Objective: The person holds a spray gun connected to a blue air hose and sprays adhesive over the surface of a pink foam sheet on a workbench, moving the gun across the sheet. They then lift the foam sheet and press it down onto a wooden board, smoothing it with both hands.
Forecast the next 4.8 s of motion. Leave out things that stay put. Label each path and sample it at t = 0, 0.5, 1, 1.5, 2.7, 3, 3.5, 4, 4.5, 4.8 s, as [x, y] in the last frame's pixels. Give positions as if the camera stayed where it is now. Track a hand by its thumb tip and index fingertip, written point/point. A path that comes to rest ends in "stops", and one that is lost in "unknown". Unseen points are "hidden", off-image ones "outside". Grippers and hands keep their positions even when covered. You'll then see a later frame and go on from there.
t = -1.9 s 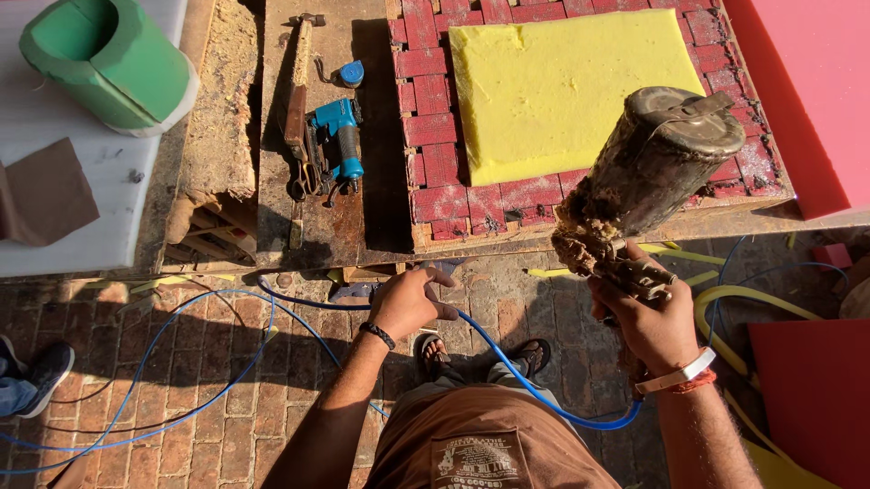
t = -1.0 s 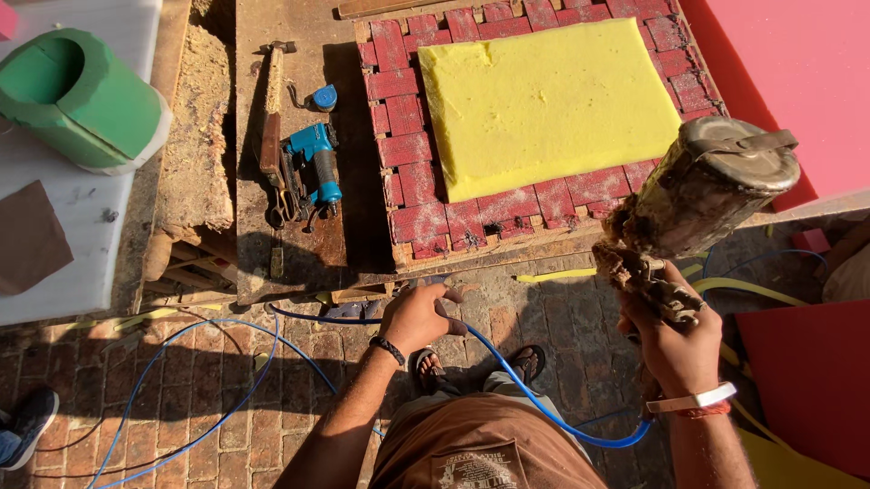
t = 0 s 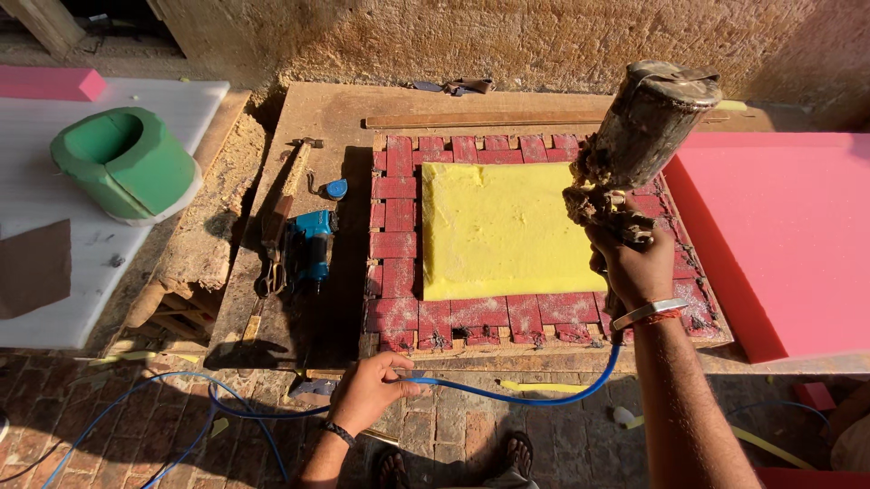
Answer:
glue-crusted spray gun: [618, 171] [759, 158] [803, 269] [673, 295] [650, 217] [654, 247] [728, 219] [749, 264] [747, 215] [776, 224]
blue air hose: [438, 383] [531, 371] [566, 393] [489, 414] [457, 368] [484, 377] [509, 359] [565, 377] [553, 366] [555, 371]
left hand: [417, 390]/[408, 369] [526, 377]/[511, 359] [563, 393]/[545, 368] [483, 418]/[471, 387] [448, 372]/[434, 352] [478, 379]/[465, 355] [505, 360]/[491, 340] [560, 378]/[545, 356] [548, 367]/[530, 349] [552, 372]/[532, 354]
right hand: [589, 227]/[596, 216] [730, 204]/[734, 193] [773, 312]/[776, 295] [651, 353]/[650, 338] [618, 277]/[631, 244] [636, 300]/[647, 268] [694, 270]/[696, 245] [733, 314]/[737, 286] [720, 266]/[728, 236] [748, 270]/[756, 245]

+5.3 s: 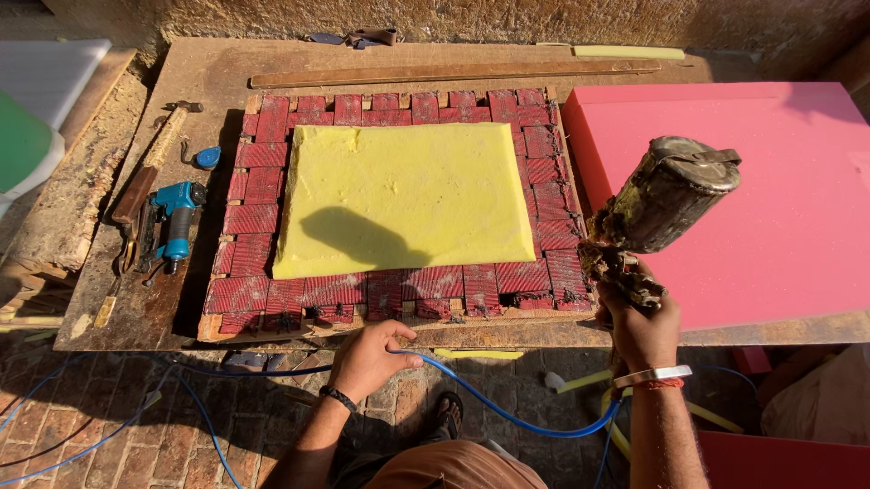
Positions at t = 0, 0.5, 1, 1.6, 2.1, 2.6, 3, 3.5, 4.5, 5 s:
glue-crusted spray gun: [633, 236] [637, 272] [661, 346] [689, 441] outside [832, 234] [783, 98] [782, 49] outside outside
blue air hose: [427, 359] [429, 374] [423, 411] [406, 433] [531, 433] [554, 380] [556, 335] [606, 312] [747, 281] [808, 272]
left hand: [420, 362]/[409, 340] [420, 374]/[411, 349] [417, 410]/[416, 379] [396, 435]/[397, 402] [524, 432]/[513, 405] [546, 382]/[532, 365] [546, 339]/[528, 330] [606, 315]/[580, 307] [752, 285]/[720, 278] [807, 276]/[786, 276]
right hand: [604, 284]/[617, 261] [609, 317]/[615, 298] [626, 389]/[638, 355] [627, 481]/[656, 445] [830, 480]/[846, 446] [788, 282]/[795, 254] [753, 153]/[759, 125] [764, 101]/[764, 78] outside outside

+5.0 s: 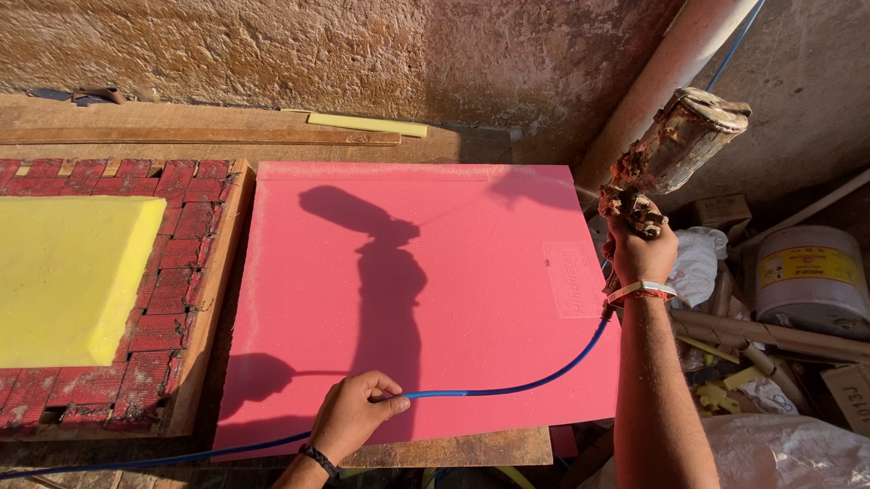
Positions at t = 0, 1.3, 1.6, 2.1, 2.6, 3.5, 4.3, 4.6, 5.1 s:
glue-crusted spray gun: [646, 179] [506, 171] [410, 164] [364, 195] [473, 218] [703, 235] [728, 315] [745, 322] [749, 371]
blue air hose: [415, 395] [313, 408] [248, 415] [218, 420] [258, 428] [406, 428] [445, 456] [446, 456] [447, 470]
left hand: [403, 402]/[395, 398] [299, 414]/[292, 397] [230, 422]/[224, 405] [198, 425]/[197, 404] [243, 431]/[241, 415] [394, 434]/[384, 422] [434, 458]/[422, 440] [435, 459]/[425, 445] [438, 468]/[430, 450]
right hand: [613, 213]/[627, 196] [485, 223]/[487, 213] [394, 222]/[401, 208] [349, 258]/[361, 228] [440, 268]/[453, 252] [657, 266]/[674, 247] [689, 350]/[705, 326] [701, 354]/[717, 331] [706, 404]/[728, 378]

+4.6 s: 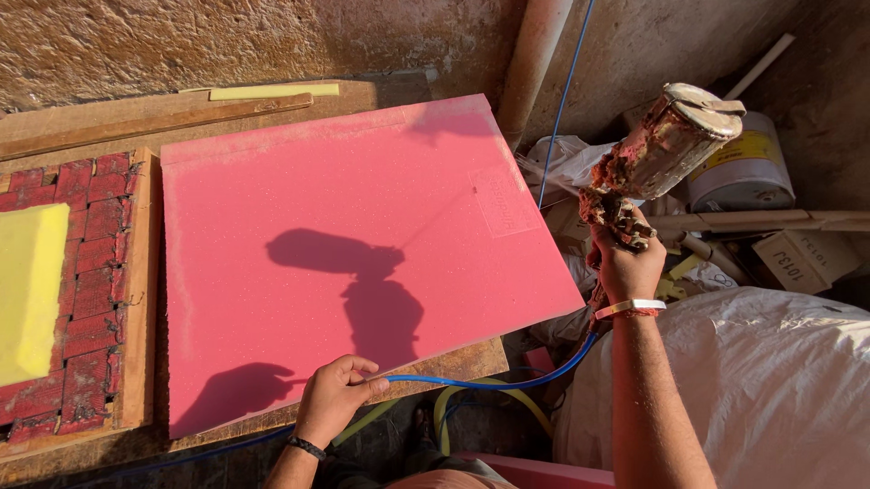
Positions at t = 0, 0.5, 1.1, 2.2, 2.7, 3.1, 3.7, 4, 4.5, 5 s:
glue-crusted spray gun: [628, 185] [640, 229] [659, 276] [652, 340] [613, 376] [579, 417] [522, 431] [506, 437] [439, 438] [333, 431]
blue air hose: [396, 378] [400, 389] [406, 405] [411, 440] [380, 479] outside outside outside outside outside
left hand: [384, 381]/[375, 372] [389, 389]/[381, 377] [397, 405]/[387, 389] [404, 439]/[395, 419] [371, 478]/[368, 450] outside/[317, 475] outside/[287, 482] outside/[283, 486] outside outside
right hand: [596, 224]/[609, 200] [608, 268]/[625, 242] [622, 317]/[637, 294] [621, 378]/[639, 352] [588, 419]/[600, 388] [540, 461]/[556, 429] [492, 485]/[514, 444] outside/[496, 451] outside/[435, 451] outside/[329, 450]

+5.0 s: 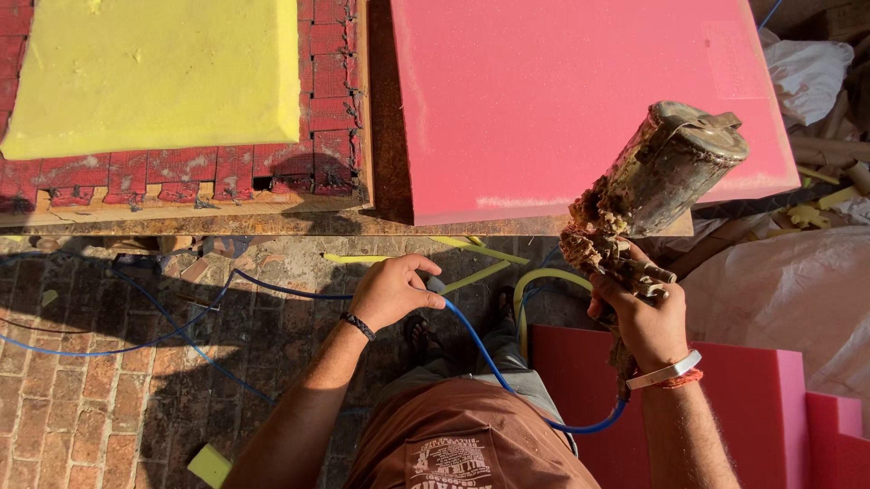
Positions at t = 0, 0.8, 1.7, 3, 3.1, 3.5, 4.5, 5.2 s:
glue-crusted spray gun: [623, 221] [707, 213] [523, 164] outside outside [553, 122] [676, 62] [665, 96]
blue air hose: [450, 306] [466, 307] [405, 293] [384, 203] [385, 200] [425, 231] [415, 211] [446, 239]
left hand: [443, 305]/[435, 276] [460, 308]/[452, 277] [394, 293]/[384, 265] [373, 205]/[355, 188] [374, 202]/[356, 185] [417, 230]/[403, 204] [404, 208]/[391, 190] [436, 240]/[421, 221]
right hand: [596, 276]/[604, 241] [665, 259]/[682, 229] [520, 219]/[523, 192] [512, 9]/outside [517, 14]/outside [547, 175]/[554, 144] [624, 121]/[641, 93] [623, 152]/[630, 126]

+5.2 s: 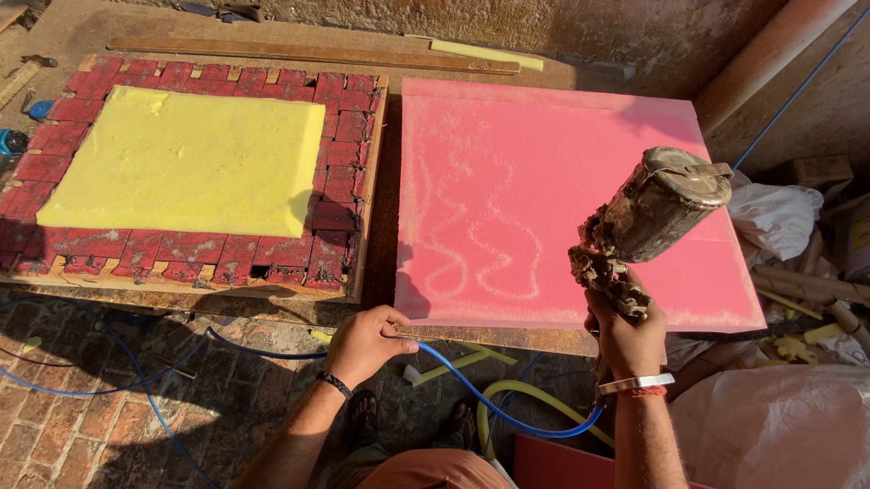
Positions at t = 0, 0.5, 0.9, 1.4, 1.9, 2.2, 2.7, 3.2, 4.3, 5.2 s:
glue-crusted spray gun: [623, 247] [632, 125] [596, 88] [647, 85] [704, 98] [726, 101] [831, 115] [822, 179] outside [807, 366]
blue air hose: [424, 348] [420, 327] [405, 297] [441, 300] [488, 306] [500, 301] [534, 301] [536, 323] [531, 350] [538, 381]
left hand: [414, 347]/[403, 327] [410, 329]/[393, 314] [396, 295]/[384, 282] [432, 302]/[420, 291] [483, 311]/[465, 298] [493, 303]/[476, 290] [529, 303]/[512, 293] [529, 324]/[514, 309] [524, 347]/[513, 330] [535, 376]/[525, 350]
right hand: [587, 290]/[594, 267] [601, 173]/[612, 146] [566, 141]/[576, 118] [611, 133]/[621, 114] [671, 137]/[677, 127] [693, 140]/[701, 128] [783, 148]/[797, 136] [780, 214]/[790, 197] [835, 305]/[860, 286] [764, 396]/[777, 371]

